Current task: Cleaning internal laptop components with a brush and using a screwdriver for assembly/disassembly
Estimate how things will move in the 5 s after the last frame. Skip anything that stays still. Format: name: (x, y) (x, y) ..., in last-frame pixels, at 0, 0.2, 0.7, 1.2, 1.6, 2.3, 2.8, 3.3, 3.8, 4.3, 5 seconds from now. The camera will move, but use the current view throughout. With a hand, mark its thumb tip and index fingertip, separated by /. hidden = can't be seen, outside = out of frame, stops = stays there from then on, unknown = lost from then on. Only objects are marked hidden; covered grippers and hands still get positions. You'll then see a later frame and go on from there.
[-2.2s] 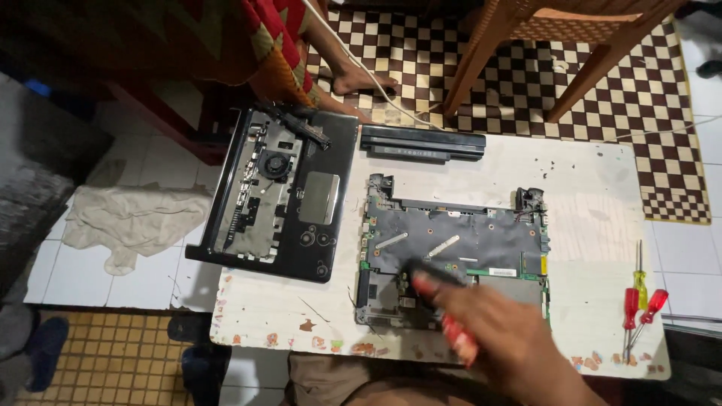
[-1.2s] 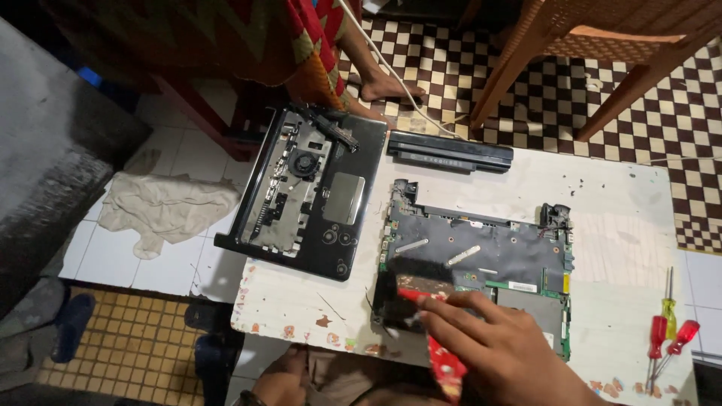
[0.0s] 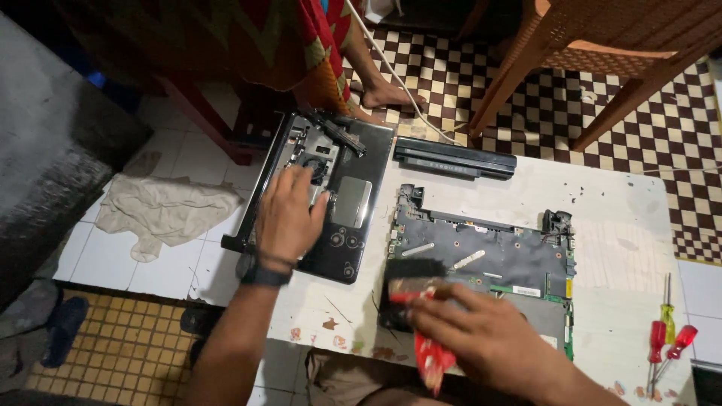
red-handled paintbrush: (422, 309) (434, 299) (431, 305) (420, 325) (424, 312) (429, 193) (442, 175) (443, 184) (445, 172) (439, 157) (436, 152)
red and black screwdriver: hidden hidden hidden hidden hidden (459, 223) (469, 185) (463, 190) (462, 175) (452, 168) (443, 167)
left hand: (326, 198)/(315, 174) (320, 179)/(307, 159) (300, 167)/(299, 157) (315, 194)/(317, 176) (359, 191)/(363, 172) (384, 194)/(386, 182) (381, 194)/(382, 182) (382, 194)/(385, 183) (387, 202)/(390, 192) stops
right hand: (440, 333)/(412, 309) (451, 336)/(421, 300) (458, 326)/(424, 301) (424, 388)/(409, 334) (450, 346)/(416, 309) (447, 222)/(430, 205) (446, 177)/(453, 179) (447, 189)/(452, 190) (448, 173)/(450, 176) (441, 165)/(444, 167) (429, 169)/(442, 164)

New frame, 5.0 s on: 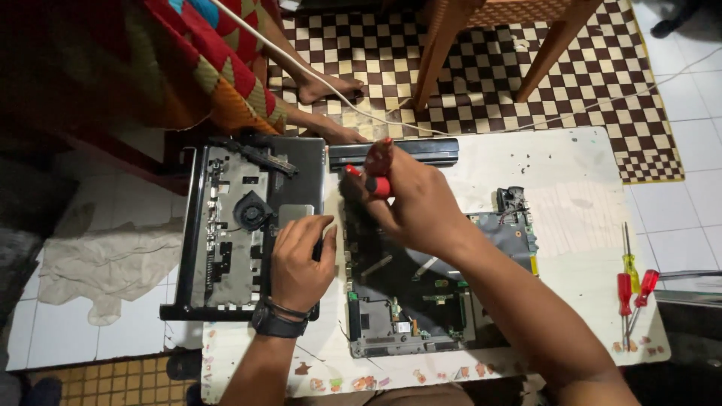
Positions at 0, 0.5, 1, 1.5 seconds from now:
red-handled paintbrush: (367, 171) (394, 180) (395, 180) (387, 176)
red and black screwdriver: (378, 186) (413, 192) (419, 189) (413, 191)
right hand: (364, 191)/(376, 182) (396, 194)/(400, 189) (401, 191)/(399, 178) (394, 187)/(394, 178)

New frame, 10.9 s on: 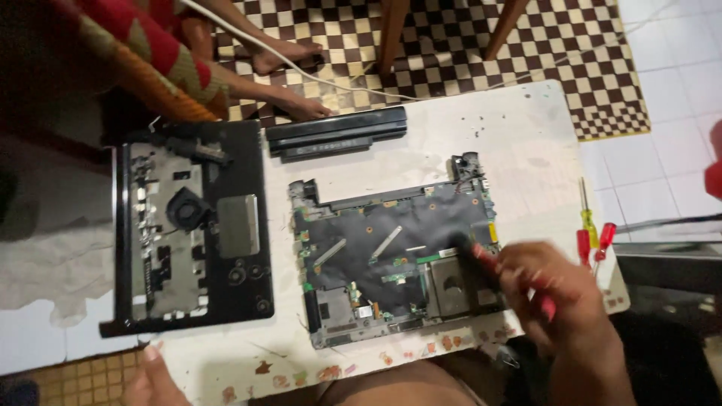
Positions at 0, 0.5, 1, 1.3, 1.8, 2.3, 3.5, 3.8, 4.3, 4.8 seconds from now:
red-handled paintbrush: (502, 268) (505, 301) (576, 283) (579, 258) (537, 255) (528, 251) (539, 245) stops
red and black screwdriver: (546, 306) (557, 330) hidden hidden hidden hidden (535, 306) (510, 301) (517, 302) (508, 308)
left hand: (148, 349)/(171, 342) (156, 350)/(171, 344) (150, 355)/(101, 360) (162, 347)/(120, 353) (164, 345)/(129, 348) (169, 349)/(131, 348) (169, 339)/(138, 345) (174, 341)/(141, 338) (194, 310)/(154, 294) (211, 160)/(127, 141)
right hand: (508, 271)/(502, 280) (516, 301)/(503, 306) (581, 292)/(588, 263) (573, 267)/(581, 249) (533, 274)/(525, 264) (542, 294)/(517, 278) (525, 299)/(520, 275) (501, 304)/(509, 283) (504, 295)/(518, 282) (505, 293)/(516, 282)

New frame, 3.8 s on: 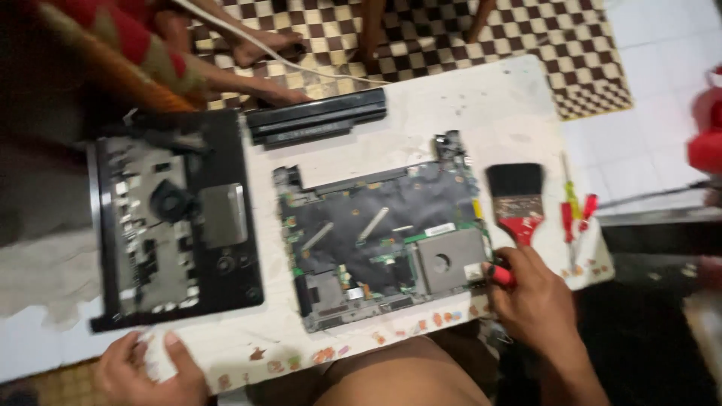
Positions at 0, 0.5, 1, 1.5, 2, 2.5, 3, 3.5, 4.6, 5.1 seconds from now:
red and black screwdriver: (499, 274) (505, 274) (498, 281) (497, 282) (497, 280) (499, 279) (500, 278) (501, 279) (502, 278) (529, 285)
small black cooling fan: (171, 202) (171, 202) hidden hidden hidden hidden hidden (187, 207) (198, 221) (223, 238)
black speaker bar with wire: (175, 141) (175, 141) (175, 141) (184, 143) (182, 138) (213, 170) (214, 181) stops
left hand: (168, 334)/(134, 333) (184, 301)/(143, 288) (192, 152)/(104, 138) (228, 148)/(151, 118) (231, 146)/(151, 115) (265, 182)/(190, 146) (262, 204)/(182, 153) (201, 220)/(176, 199) (212, 234)/(180, 206) (239, 259)/(202, 228)
right hand: (490, 278)/(497, 256) (492, 269)/(506, 256) (493, 267)/(504, 255) (496, 267)/(504, 255) (496, 266)/(504, 253) (495, 266)/(503, 253) (496, 266)/(506, 254) (497, 267)/(506, 254) (496, 265)/(504, 254) (516, 273)/(520, 250)

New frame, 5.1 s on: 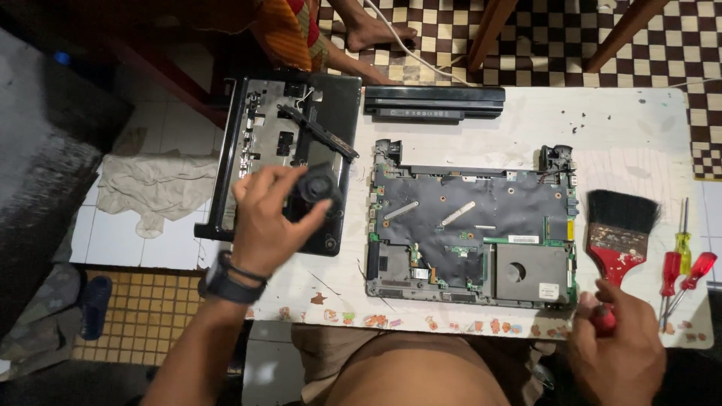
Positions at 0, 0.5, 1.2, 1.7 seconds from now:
red and black screwdriver: (602, 319) (497, 333) (468, 306) (455, 304)
small black cooling fan: (318, 186) (415, 275) (413, 290) (404, 283)
left hand: (328, 207)/(305, 172) (397, 270)/(414, 291) (399, 294)/(388, 323) (397, 302)/(387, 260)
right hand: (590, 303)/(601, 282) (461, 322)/(453, 283) (430, 304)/(438, 270) (423, 300)/(426, 271)

